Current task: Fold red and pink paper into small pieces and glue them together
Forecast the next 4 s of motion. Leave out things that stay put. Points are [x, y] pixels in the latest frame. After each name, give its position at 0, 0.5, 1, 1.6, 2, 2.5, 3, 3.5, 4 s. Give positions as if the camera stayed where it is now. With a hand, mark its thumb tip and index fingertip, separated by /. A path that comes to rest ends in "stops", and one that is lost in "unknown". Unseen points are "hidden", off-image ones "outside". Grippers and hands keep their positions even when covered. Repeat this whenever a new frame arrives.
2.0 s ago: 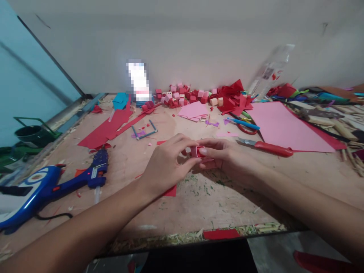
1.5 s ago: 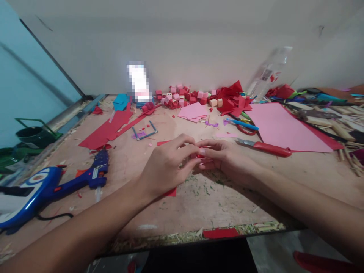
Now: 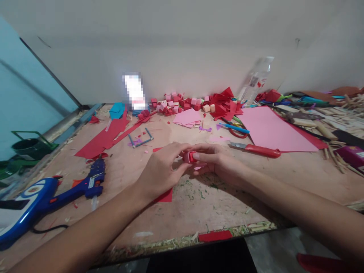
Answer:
small red folded paper cube: [191, 157] [191, 157] [180, 141] [171, 152] [170, 148] hidden hidden hidden hidden
small pink paper rectangle: [205, 166] [205, 166] [205, 166] [205, 166] [203, 162] [192, 155] [193, 143] [193, 155] [192, 149]
left hand: [190, 163]/[196, 149] [190, 162]/[197, 153] [185, 149]/[185, 138] [173, 154]/[170, 156] [176, 148]/[176, 145] [189, 162]/[194, 150] [175, 150]/[183, 147] [185, 154]/[186, 151] [186, 151]/[184, 160]
right hand: [190, 158]/[186, 153] [189, 158]/[185, 153] [196, 140]/[190, 139] [204, 160]/[197, 149] [210, 170]/[200, 157] [191, 163]/[181, 156] [191, 140]/[185, 155] [191, 157]/[189, 131] [191, 152]/[189, 153]

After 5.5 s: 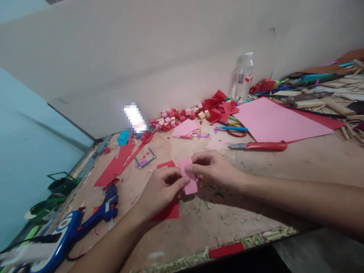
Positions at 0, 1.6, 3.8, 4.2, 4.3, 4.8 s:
small pink paper rectangle: [188, 176] [188, 187] [184, 163] stops
blue hot glue gun: [105, 209] [105, 209] [105, 209] [105, 209] [110, 232] [93, 203]
left hand: [190, 176]/[189, 184] [186, 170]/[184, 180] unknown
right hand: [184, 169]/[190, 173] [185, 181]/[196, 189] [187, 167]/[195, 175] stops

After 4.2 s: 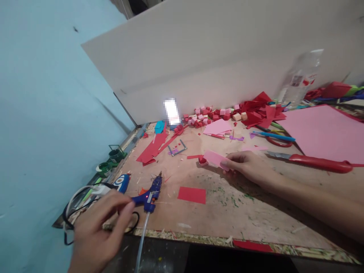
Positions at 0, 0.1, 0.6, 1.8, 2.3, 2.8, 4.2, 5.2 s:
blue hot glue gun: [148, 197] [148, 197] [137, 173] [143, 170] stops
left hand: [132, 212]/[134, 201] [138, 205]/[142, 195] [131, 183]/[134, 176] [218, 168]/[221, 153] [214, 159]/[219, 165] [215, 168]/[216, 157] [214, 156]/[213, 166] [217, 162]/[214, 167]
right hand: [219, 163]/[225, 173] [219, 163]/[224, 173] [218, 163]/[225, 174] [220, 158]/[213, 152] [218, 165]/[217, 167] [221, 154]/[221, 161] [217, 161]/[217, 165] [216, 163]/[216, 165]

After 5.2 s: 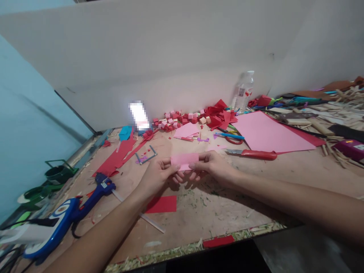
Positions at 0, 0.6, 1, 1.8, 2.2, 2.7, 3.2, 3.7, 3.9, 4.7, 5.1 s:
left hand: [185, 166]/[184, 172] [189, 169]/[187, 170] [190, 172]/[188, 166] [183, 161]/[185, 167] [182, 163]/[183, 161] [182, 161]/[183, 164] [182, 160]/[182, 162] [184, 162]/[185, 167] [183, 160]/[185, 166] [185, 167]/[187, 168] [186, 164]/[187, 171]
right hand: [185, 167]/[185, 169] [183, 172]/[187, 172] [188, 164]/[190, 167] [185, 162]/[183, 167] [186, 164]/[187, 168] [186, 159]/[189, 169] [186, 161]/[188, 168] [186, 162]/[190, 170] [186, 162]/[190, 168] [185, 164]/[187, 171] [186, 168]/[184, 172]

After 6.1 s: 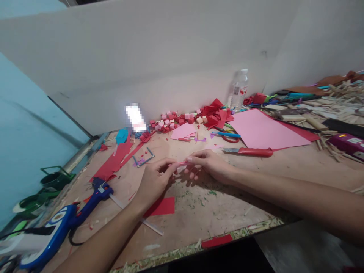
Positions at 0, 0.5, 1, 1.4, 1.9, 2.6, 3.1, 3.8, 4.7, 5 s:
left hand: [180, 164]/[181, 168] [182, 169]/[182, 174] [181, 168]/[179, 160] [181, 167]/[170, 158] [179, 166]/[181, 168] [180, 166]/[179, 168] [181, 165]/[177, 158] [184, 166]/[184, 175] stops
right hand: [183, 159]/[184, 169] [182, 164]/[183, 173] [184, 163]/[184, 166] [182, 167]/[182, 168] [185, 163]/[186, 169] [181, 169]/[180, 170] [181, 171]/[178, 171] [181, 170]/[184, 175] [182, 168]/[179, 170] [186, 167]/[179, 164]

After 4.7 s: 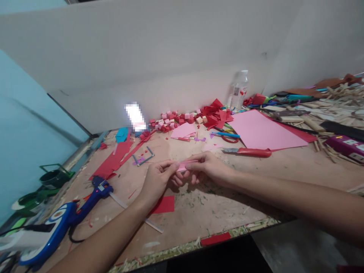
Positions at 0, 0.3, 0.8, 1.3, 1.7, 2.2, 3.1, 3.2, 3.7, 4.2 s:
left hand: [184, 164]/[183, 172] [182, 160]/[182, 173] [183, 164]/[182, 172] [182, 163]/[182, 169] [178, 163]/[181, 164] [181, 164]/[181, 178] [185, 169]/[186, 175] [185, 170]/[186, 174] [187, 173]/[189, 175] [185, 171]/[186, 177]
right hand: [182, 167]/[179, 170] [186, 166]/[179, 163] [181, 163]/[180, 169] [183, 166]/[184, 175] [183, 168]/[184, 173] [183, 169]/[185, 175] [180, 172]/[182, 178] [180, 173]/[181, 178] [184, 170]/[188, 177] [184, 171]/[187, 180]

